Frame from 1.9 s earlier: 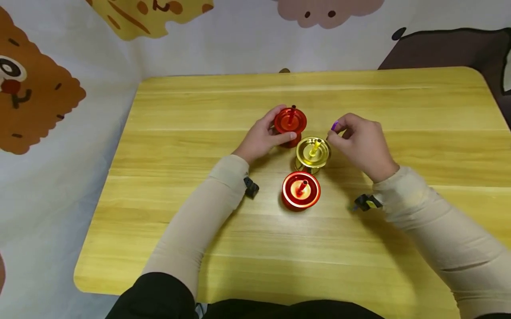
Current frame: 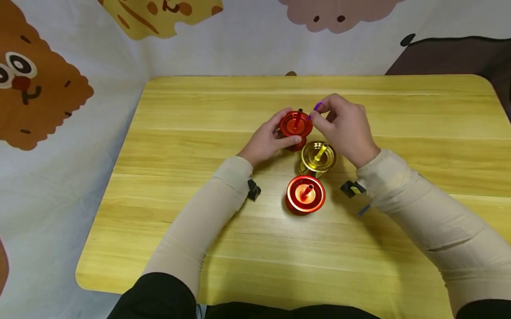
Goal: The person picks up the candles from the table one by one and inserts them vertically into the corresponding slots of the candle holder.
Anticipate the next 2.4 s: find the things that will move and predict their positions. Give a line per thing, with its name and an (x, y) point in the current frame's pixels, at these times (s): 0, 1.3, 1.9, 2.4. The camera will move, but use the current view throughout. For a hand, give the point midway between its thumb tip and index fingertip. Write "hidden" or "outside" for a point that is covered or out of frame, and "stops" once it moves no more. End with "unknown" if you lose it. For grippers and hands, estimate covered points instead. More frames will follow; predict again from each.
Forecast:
purple candle: (315, 109) (303, 107) stops
right hand: (318, 112) (304, 110) (310, 113) (320, 119)

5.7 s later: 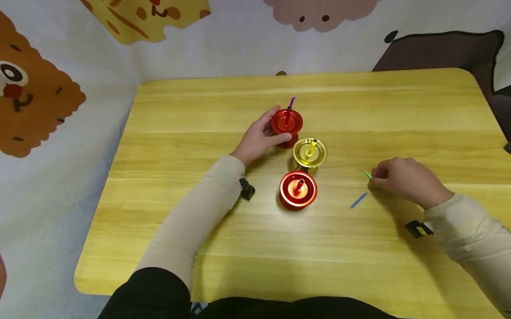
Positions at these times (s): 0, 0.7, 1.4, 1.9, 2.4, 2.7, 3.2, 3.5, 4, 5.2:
green candle: (370, 176) (370, 176) (370, 176) (371, 177) (372, 178) (373, 178) (375, 169) (371, 164) (364, 159) (344, 145)
left hand: (286, 119) (279, 130) (291, 150) (308, 149) (312, 150) stops
right hand: (374, 183) (374, 184) (376, 184) (375, 184) (376, 185) (377, 186) (378, 175) (375, 171) (367, 167) (347, 152)

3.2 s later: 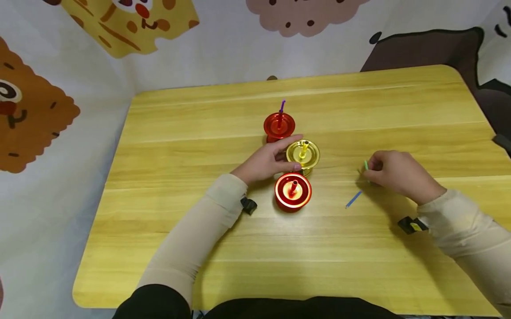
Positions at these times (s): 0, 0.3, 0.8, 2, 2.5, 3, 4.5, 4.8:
green candle: (366, 167) (362, 163) (355, 158) (334, 145) (327, 140) (318, 136) (307, 139) (307, 139)
right hand: (369, 172) (366, 169) (358, 166) (337, 152) (329, 147) (321, 141) (310, 144) (313, 143)

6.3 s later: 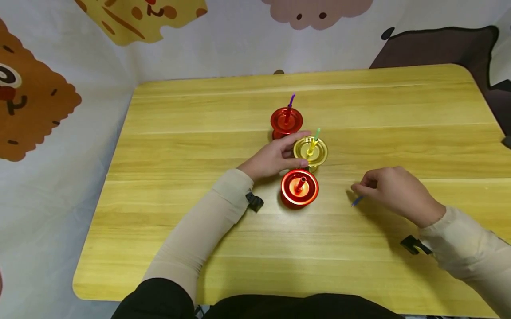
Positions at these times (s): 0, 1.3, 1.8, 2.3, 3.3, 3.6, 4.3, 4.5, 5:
blue candle: (359, 199) (362, 193) (362, 191) (362, 191) (359, 182) (354, 183) (337, 176) (331, 175) (318, 172)
left hand: (312, 148) (313, 149) (304, 147) (296, 183) (305, 188) stops
right hand: (360, 194) (364, 200) (362, 196) (361, 196) (361, 187) (357, 183) (342, 176) (335, 175) (324, 173)

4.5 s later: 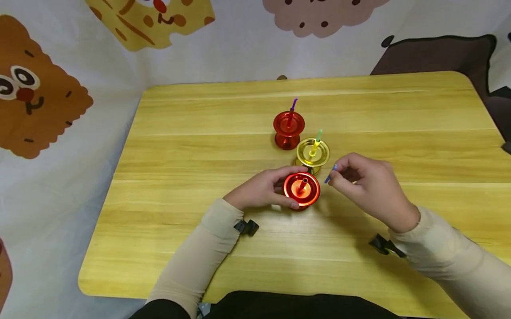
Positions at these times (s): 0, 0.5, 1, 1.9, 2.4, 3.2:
blue candle: (331, 174) (319, 171) (314, 171) (308, 174) (308, 173) (305, 178)
right hand: (336, 176) (325, 173) (321, 171) (314, 174) (313, 174) (308, 184)

